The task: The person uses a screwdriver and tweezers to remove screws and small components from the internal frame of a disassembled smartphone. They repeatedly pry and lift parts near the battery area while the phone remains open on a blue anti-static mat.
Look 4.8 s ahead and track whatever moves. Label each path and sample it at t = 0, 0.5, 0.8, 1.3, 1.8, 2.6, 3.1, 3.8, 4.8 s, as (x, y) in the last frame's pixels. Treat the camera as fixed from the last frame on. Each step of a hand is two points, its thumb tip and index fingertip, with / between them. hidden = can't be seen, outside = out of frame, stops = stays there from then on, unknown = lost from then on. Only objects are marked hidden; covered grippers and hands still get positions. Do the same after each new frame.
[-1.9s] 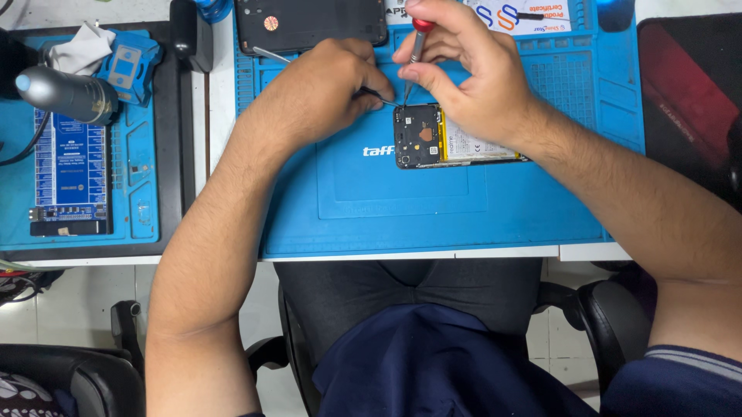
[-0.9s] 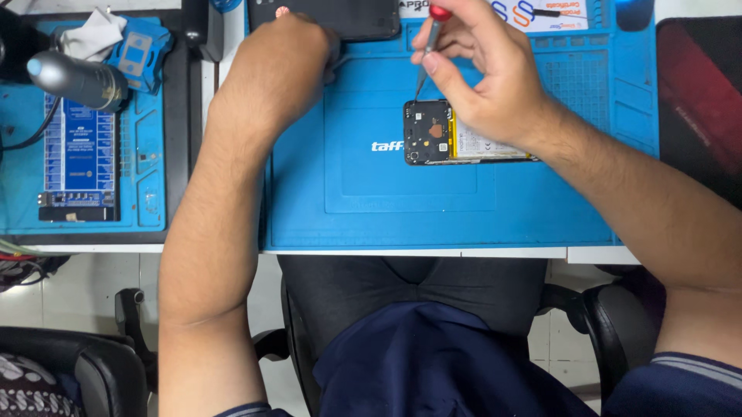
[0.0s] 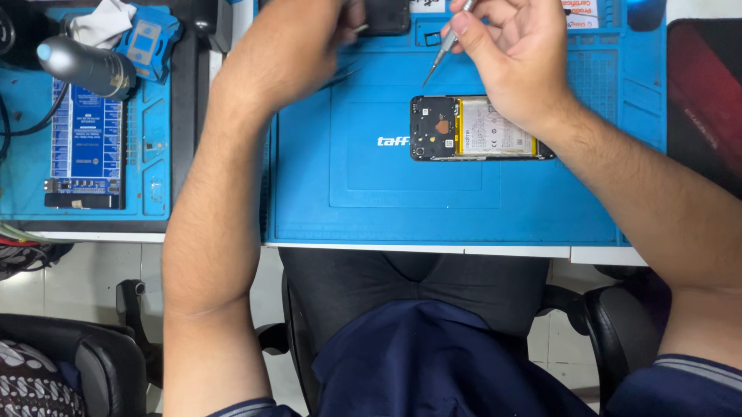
red-capped precision screwdriver: (452, 35) (456, 28) (455, 26) (444, 36) (448, 37) (466, 20) (471, 36) (478, 31) (486, 27)
curved metal tweezers: (330, 80) (330, 80) (330, 80) hidden hidden hidden (380, 74) (362, 80) (369, 68)
left hand: (330, 42)/(344, 22) (423, 63)/(422, 55) (425, 57)/(431, 43) (358, 29)/(359, 24) (374, 46)/(379, 36) (376, 53)/(371, 45) (374, 83)/(376, 72) (399, 95)/(405, 84) (412, 74)/(418, 63)
right hand: (462, 20)/outside (465, 4)/(465, 2) (462, 6)/(464, 4) (442, 43)/(454, 24) (454, 29)/(468, 8) outside/(478, 2) (478, 5)/(471, 6) (492, 3)/(483, 9) (508, 2)/(497, 14)

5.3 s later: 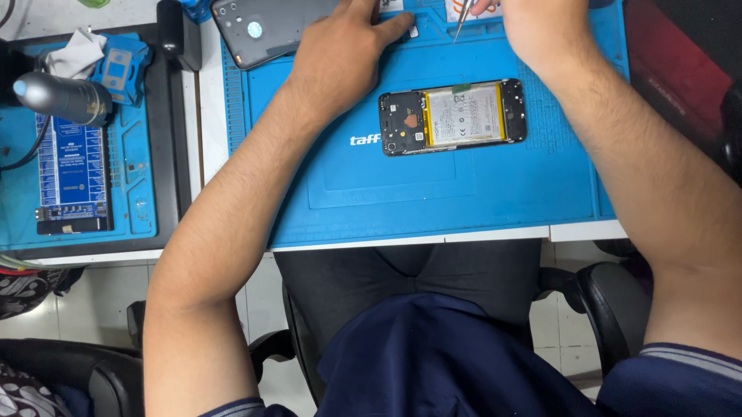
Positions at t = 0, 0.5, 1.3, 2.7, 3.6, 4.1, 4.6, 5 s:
red-capped precision screwdriver: (473, 19) (500, 17) (443, 58) (430, 69) (425, 82) (428, 93) (432, 82) (423, 80)
curved metal tweezers: (330, 38) (357, 84) (342, 135) (393, 82) (377, 67) stops
opened smartphone with exposed battery: (452, 117) (452, 117) (479, 131) (479, 130) (471, 128) stops
left hand: (378, 44)/(408, 17) (386, 83)/(370, 77) (403, 77)/(402, 100) (414, 177)/(415, 91) (375, 76)/(378, 50) stops

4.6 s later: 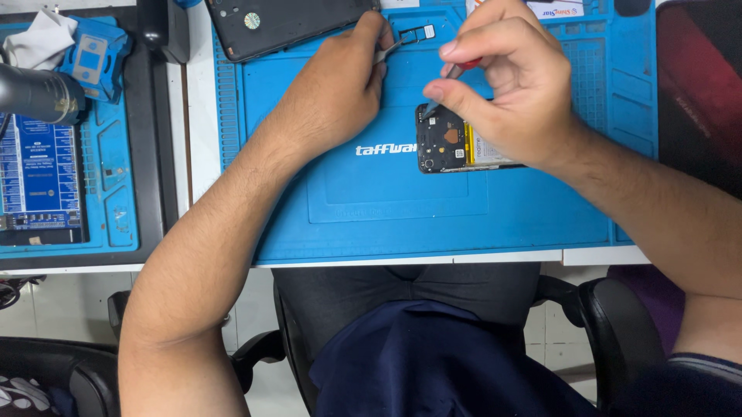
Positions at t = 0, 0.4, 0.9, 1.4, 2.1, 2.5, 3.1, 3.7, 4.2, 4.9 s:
red-capped precision screwdriver: (448, 79) (438, 78) (447, 81) (445, 79) (447, 88) (438, 84) (441, 80) (453, 59) (475, 26) (461, 37)
curved metal tweezers: (381, 54) (381, 55) (381, 56) (381, 55) (386, 63) (388, 65) (381, 69) (353, 95) (365, 73) (373, 79)
left hand: (380, 66)/(383, 43) (380, 67)/(384, 42) (381, 66)/(383, 44) (381, 66)/(383, 45) (384, 60)/(385, 55) (383, 62)/(384, 55) (382, 78)/(389, 60) (382, 117)/(396, 101) (401, 83)/(408, 63) (410, 89)/(419, 76)
right hand: (431, 92)/(445, 54) (450, 78)/(434, 34) (438, 81)/(450, 52) (435, 89)/(442, 50) (429, 116)/(450, 69) (443, 81)/(438, 45) (441, 88)/(438, 42) (441, 70)/(465, 19) outside/(488, 2) (475, 8)/(467, 14)

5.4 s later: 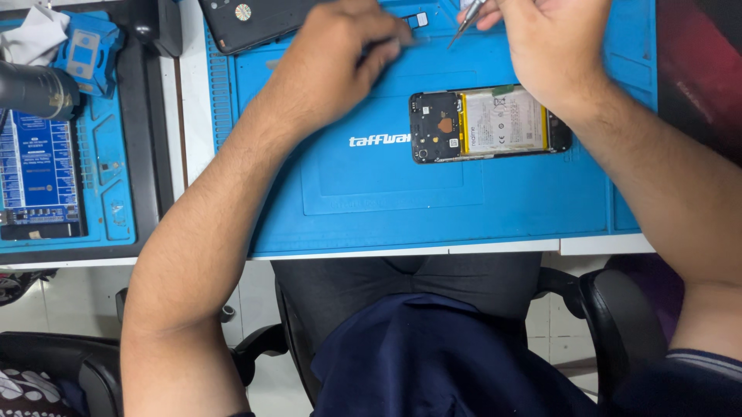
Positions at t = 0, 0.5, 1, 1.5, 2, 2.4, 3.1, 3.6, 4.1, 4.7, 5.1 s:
red-capped precision screwdriver: (471, 14) (467, 11) (452, 61) (448, 63) (441, 69) (434, 72) (452, 76) (441, 76) (450, 83) stops
curved metal tweezers: (354, 50) (325, 30) (333, 41) stops
left hand: (395, 48)/(404, 38) (364, 28)/outside (377, 33)/(384, 17) stops
right hand: outside outside (440, 73)/(469, 6) (429, 82)/(458, 18) (409, 98)/(439, 36) (416, 93)/(431, 46) (431, 91)/(460, 43) (449, 80)/(441, 41) (437, 95)/(460, 65) (433, 98)/(460, 61) (447, 80)/(457, 52)

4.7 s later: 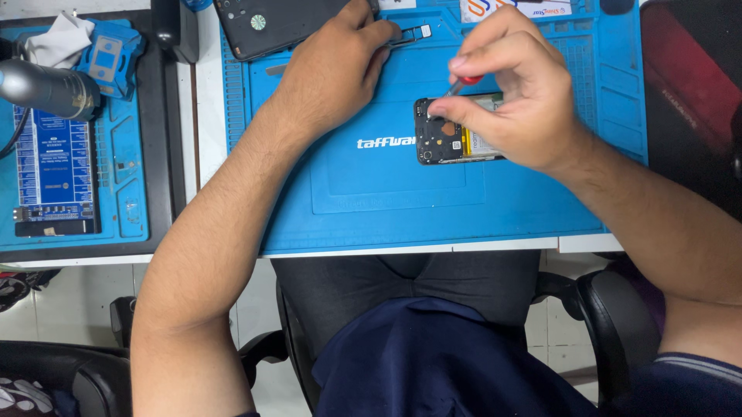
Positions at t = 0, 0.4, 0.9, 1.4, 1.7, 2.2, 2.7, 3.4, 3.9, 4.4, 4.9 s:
curved metal tweezers: (343, 52) (343, 52) (344, 51) (343, 51) (343, 52) (344, 52) (344, 52) (344, 52) (345, 53) (343, 71) (366, 104)
left hand: (384, 50)/(394, 34) (384, 50)/(394, 35) (386, 50)/(394, 33) (385, 52)/(393, 34) (386, 52)/(394, 35) (385, 51)/(393, 34) (386, 53)/(394, 35) (387, 53)/(395, 36) (386, 53)/(394, 36) (385, 78)/(395, 61) (394, 129)/(410, 109)
right hand: (437, 107)/(463, 71) (450, 90)/(461, 64) (441, 100)/(471, 59) (456, 87)/(457, 52) (437, 109)/(461, 61) (455, 87)/(458, 52) (438, 101)/(465, 64) (434, 110)/(452, 59) (461, 83)/(459, 36) (455, 82)/(461, 44) (447, 84)/(465, 41)

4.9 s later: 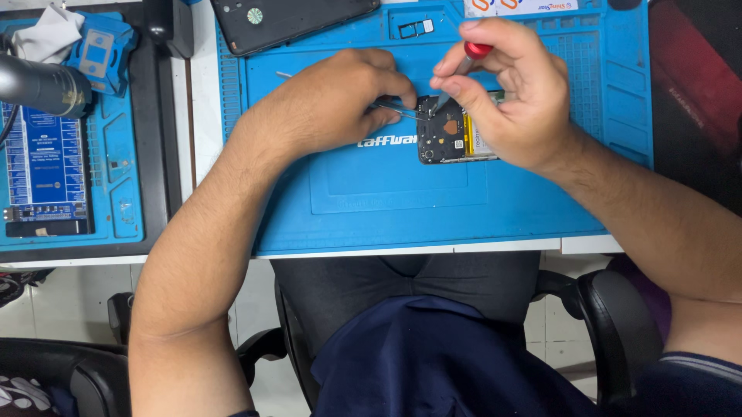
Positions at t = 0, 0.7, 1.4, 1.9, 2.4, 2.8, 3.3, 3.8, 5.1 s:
red-capped precision screwdriver: (457, 76) (461, 73) (463, 71) (463, 71) (481, 40) (474, 40) (475, 42) (475, 48) (443, 101)
curved metal tweezers: (365, 101) (365, 97) (367, 99) (363, 97) (345, 50) (336, 34) (336, 37) (346, 51) (346, 60)
left hand: (394, 127)/(410, 106) (394, 120)/(409, 109) (391, 125)/(409, 110) (393, 122)/(410, 110) (389, 58)/(398, 46) (374, 35)/(384, 23) (379, 37)/(392, 18) (388, 52)/(397, 38) (392, 60)/(398, 48)
right hand: (448, 81)/(467, 37) (453, 77)/(476, 33) (456, 73)/(479, 28) (456, 74)/(479, 30) (497, 8)/outside (481, 19)/(494, 7) (484, 19)/(500, 5) (468, 45)/(493, 11) (409, 123)/(447, 67)

